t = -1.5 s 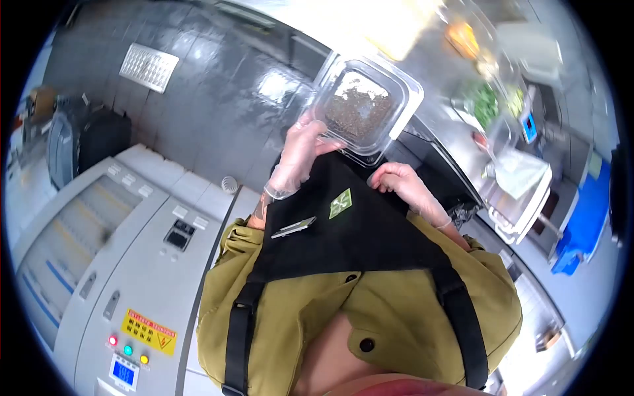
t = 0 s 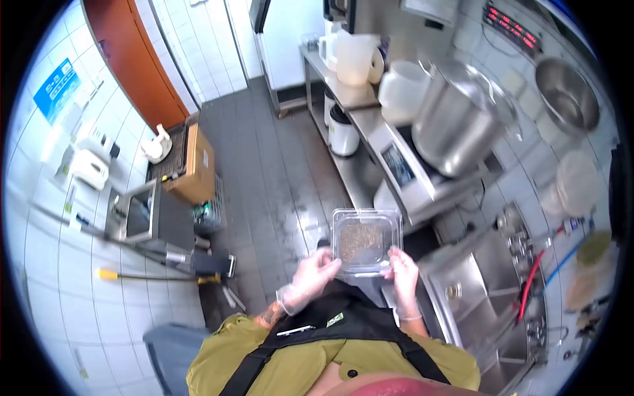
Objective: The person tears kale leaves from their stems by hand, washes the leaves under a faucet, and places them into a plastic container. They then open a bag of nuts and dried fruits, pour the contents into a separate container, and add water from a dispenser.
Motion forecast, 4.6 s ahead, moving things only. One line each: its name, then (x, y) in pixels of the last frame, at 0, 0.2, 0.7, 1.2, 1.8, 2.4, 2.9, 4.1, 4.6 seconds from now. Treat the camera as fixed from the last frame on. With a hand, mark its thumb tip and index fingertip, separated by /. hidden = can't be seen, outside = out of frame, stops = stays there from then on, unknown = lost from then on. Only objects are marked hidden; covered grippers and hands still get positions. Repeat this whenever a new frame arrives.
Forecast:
clear plastic container with seeds: (366, 241) (313, 147) (262, 54) (298, 25) (322, 30) (339, 16) stops
small translucent measuring pitcher: (332, 50) (332, 50) (332, 50) (332, 50) (342, 44) (342, 36) stops
left hand: (337, 263)/(332, 258) (293, 158)/(292, 168) (247, 57)/(245, 62) (287, 27)/(285, 28) (317, 29)/(316, 29) (337, 16)/(336, 17) stops
right hand: (392, 257)/(391, 251) (336, 161)/(335, 163) (271, 59)/(277, 60) (305, 26)/(311, 29) (325, 38)/(331, 40) (346, 1)/(350, 0) stops

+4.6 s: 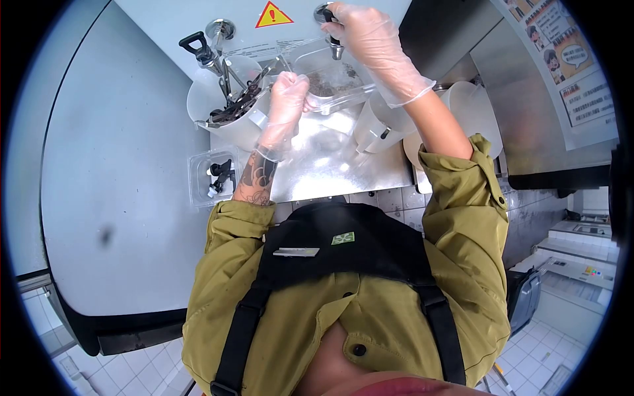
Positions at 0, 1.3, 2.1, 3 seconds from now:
clear plastic container with seeds: (332, 75) (331, 77) (330, 77) (327, 95)
black dispenser tap handle: (330, 15) (329, 16) (329, 15) (341, 27)
left hand: (307, 76)/(303, 82) (309, 77)/(303, 82) (305, 80)/(299, 83) (297, 99)/(290, 102)
right hand: (330, 24)/(339, 17) (330, 24)/(337, 18) (329, 25)/(338, 19) (409, 131)/(412, 121)

